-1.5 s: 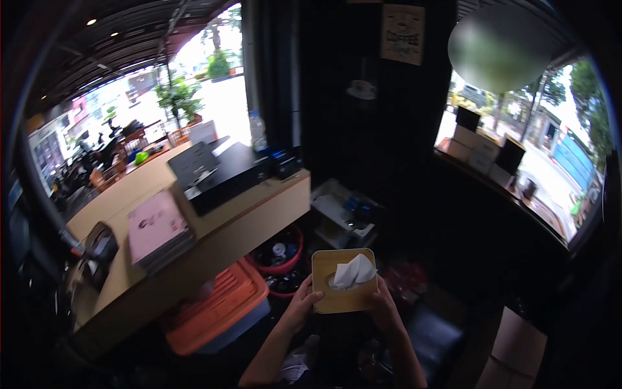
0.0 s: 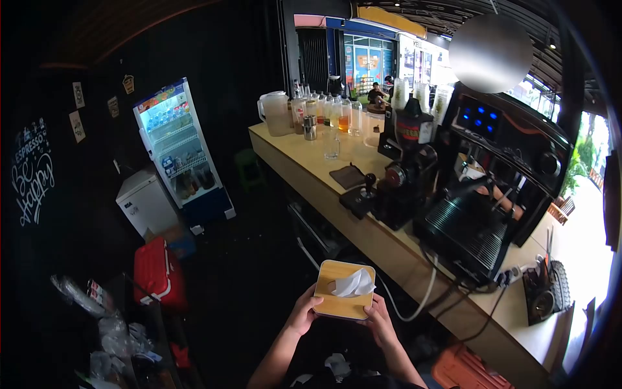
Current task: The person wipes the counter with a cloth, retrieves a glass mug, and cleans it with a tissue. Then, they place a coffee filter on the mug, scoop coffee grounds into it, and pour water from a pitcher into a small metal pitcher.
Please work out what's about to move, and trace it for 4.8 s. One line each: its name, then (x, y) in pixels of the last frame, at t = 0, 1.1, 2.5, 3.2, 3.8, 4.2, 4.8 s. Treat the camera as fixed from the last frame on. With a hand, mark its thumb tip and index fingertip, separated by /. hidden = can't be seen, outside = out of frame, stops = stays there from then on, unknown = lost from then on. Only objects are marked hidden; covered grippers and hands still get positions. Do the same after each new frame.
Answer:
tissue box with wooden lid: (344, 291) (310, 122) (311, 106) (309, 102) (304, 95) (300, 90) (300, 90)
white tissue: (353, 283) (351, 153) (341, 121) (340, 119) (348, 118) (348, 124) (353, 125)
left hand: (320, 296)/(325, 281) (309, 159)/(315, 156) (325, 135)/(325, 126) (327, 138)/(330, 125) (331, 124)/(333, 113) (346, 119)/(349, 120) (349, 117)/(353, 118)
right hand: (366, 305)/(368, 291) (348, 161)/(355, 164) (344, 130)/(346, 136) (338, 117)/(346, 118) (358, 111)/(361, 111) (354, 112)/(358, 113) (359, 118)/(371, 116)

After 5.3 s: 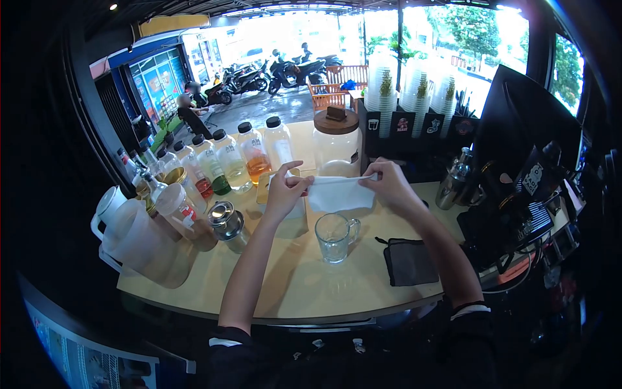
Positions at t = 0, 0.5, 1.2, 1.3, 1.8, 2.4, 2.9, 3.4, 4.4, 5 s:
white tissue: (340, 193) (338, 215) (335, 217) (336, 213) (346, 216) (350, 188) (328, 201) (335, 216) (328, 213) (350, 201)
glass mug: (333, 238) (327, 240) (340, 248) (337, 244) (330, 233) (330, 242) (328, 250) (333, 248) (309, 241) (320, 240)
left hand: (310, 177)/(302, 161) (347, 253)/(331, 223) (324, 248)/(359, 231) (322, 240)/(356, 225) (304, 218)/(324, 214) (321, 229)/(332, 216) (314, 231)/(319, 217) (293, 236)/(338, 227) (300, 228)/(321, 219) (307, 235)/(328, 225)
right hand: (362, 184)/(365, 179) (332, 233)/(341, 227) (342, 202)/(340, 215) (344, 194)/(342, 203) (339, 250)/(343, 220) (312, 238)/(323, 198) (315, 229)/(319, 204) (331, 193)/(341, 217) (322, 263)/(314, 236) (317, 234)/(326, 198)

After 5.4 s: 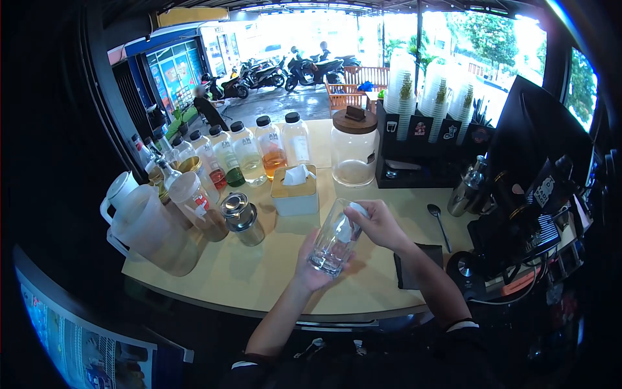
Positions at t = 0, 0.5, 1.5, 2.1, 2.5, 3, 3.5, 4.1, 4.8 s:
white tissue: (352, 222) (362, 207) (355, 247) (342, 219) (351, 231) (365, 209) (355, 243) (356, 259) (365, 216)
glass mug: (335, 240) (344, 248) (322, 207) (340, 254) (341, 254) (339, 252) (339, 231) (333, 215) (299, 230)
left hand: (315, 228)/(349, 228) (332, 244)/(354, 239) (337, 214)/(315, 199) (353, 256)/(342, 220) (330, 248)/(352, 237) (318, 232)/(351, 227) (339, 225)/(337, 217) (353, 224)/(320, 201) (320, 234)/(283, 210)
right hand: (346, 207)/(348, 222) (364, 195)/(355, 205) (357, 242)/(349, 237) (334, 234)/(333, 210) (345, 215)/(342, 223) (366, 202)/(356, 209) (360, 230)/(348, 224) (369, 248)/(355, 246) (381, 215)/(369, 204)

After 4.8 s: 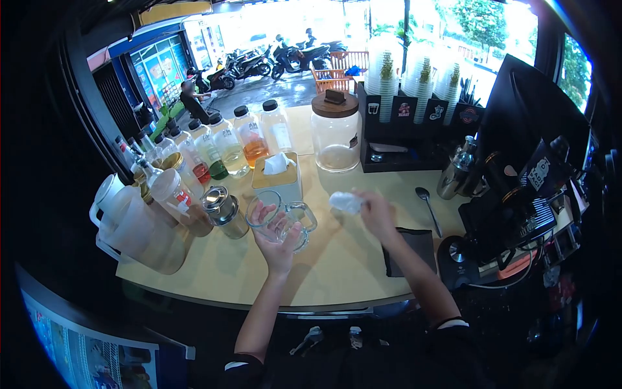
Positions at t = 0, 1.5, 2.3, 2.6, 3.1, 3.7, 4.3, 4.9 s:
white tissue: (346, 202) (321, 193) (324, 194) (329, 191) (411, 235) (427, 236) (416, 222) (411, 215)
glass mug: (277, 221) (313, 225) (299, 227) stops
left hand: (299, 224)/(260, 201) (299, 247)/(294, 215) (278, 241)/(264, 212) (265, 248)/(249, 232) (401, 222)/(397, 220) (436, 230)/(430, 219) (419, 228)/(414, 227) (398, 214)/(394, 198)
right hand: (364, 201)/(351, 190) (303, 242)/(324, 208) (338, 196)/(349, 194) (338, 191)/(344, 192) (427, 201)/(429, 199) (437, 239)/(432, 224) (446, 211)/(441, 193) (447, 215)/(441, 207)

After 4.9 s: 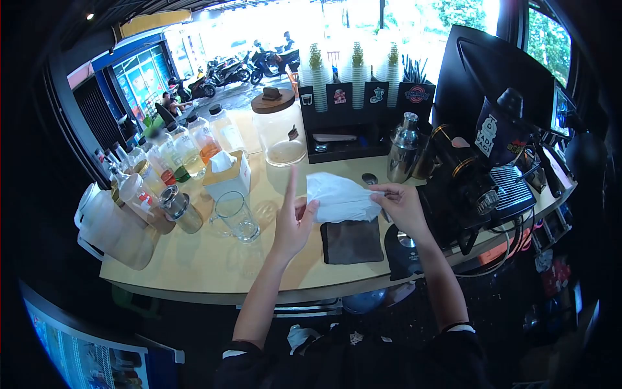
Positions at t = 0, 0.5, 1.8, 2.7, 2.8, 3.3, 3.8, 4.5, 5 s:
white tissue: (342, 198) (360, 218) (348, 226) (341, 184) stops
glass mug: (236, 217) (236, 217) (236, 217) (236, 217) (236, 217) (236, 217) (236, 217) (236, 217) (232, 230)
metal drip coffee filter: (175, 202) (175, 202) (175, 202) (175, 202) (175, 202) (175, 202) (172, 205) (201, 195) (211, 204)
round metal filter lid: (170, 194) (170, 194) (170, 194) (170, 194) (170, 194) (170, 194) (165, 196) (190, 183) (199, 194)
left hand: (311, 195)/(310, 180) (336, 197)/(325, 184) (339, 215)/(342, 212) (232, 236)/(219, 222) (215, 232)/(197, 220) (186, 238)/(177, 226) (162, 244)/(158, 233) (177, 224)/(174, 208) (203, 228)/(204, 218)
right hand: (373, 194)/(368, 186) (372, 181)/(370, 185) (367, 208)/(357, 192) (268, 214)/(273, 179) (250, 227)/(251, 192) (204, 205)/(207, 163) (161, 214)/(169, 183) (199, 207)/(184, 175) (215, 215)/(192, 189)

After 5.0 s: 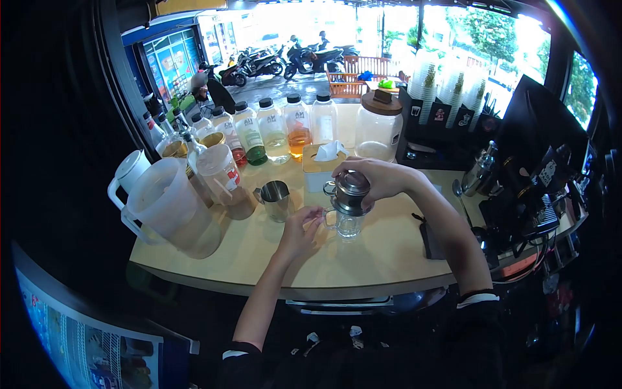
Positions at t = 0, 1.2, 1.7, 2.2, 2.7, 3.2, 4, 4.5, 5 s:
round metal filter lid: (353, 181) (388, 209) (377, 222) (378, 223) (375, 225) (370, 228) hidden hidden hidden
small metal pitcher: (276, 200) (276, 200) (276, 200) (302, 196) (266, 236) stops
plastic coffee container with red label: (225, 182) (225, 182) (225, 182) (225, 182) (225, 182) (233, 185) (264, 233) stops
left hand: (322, 217)/(321, 207) (326, 221)/(317, 203) (305, 221)/(287, 204) (315, 204)/(285, 184) (261, 202)/(232, 193) (249, 185)/(212, 174) (277, 243)/(257, 207) stops
right hand: (369, 206)/(336, 174) (386, 199)/(381, 203) (376, 219)/(383, 212) (377, 217)/(382, 204) (357, 208)/(364, 211) (272, 238)/(275, 226) (240, 228)/(243, 180) (226, 230)/(257, 185) (238, 229)/(254, 188)

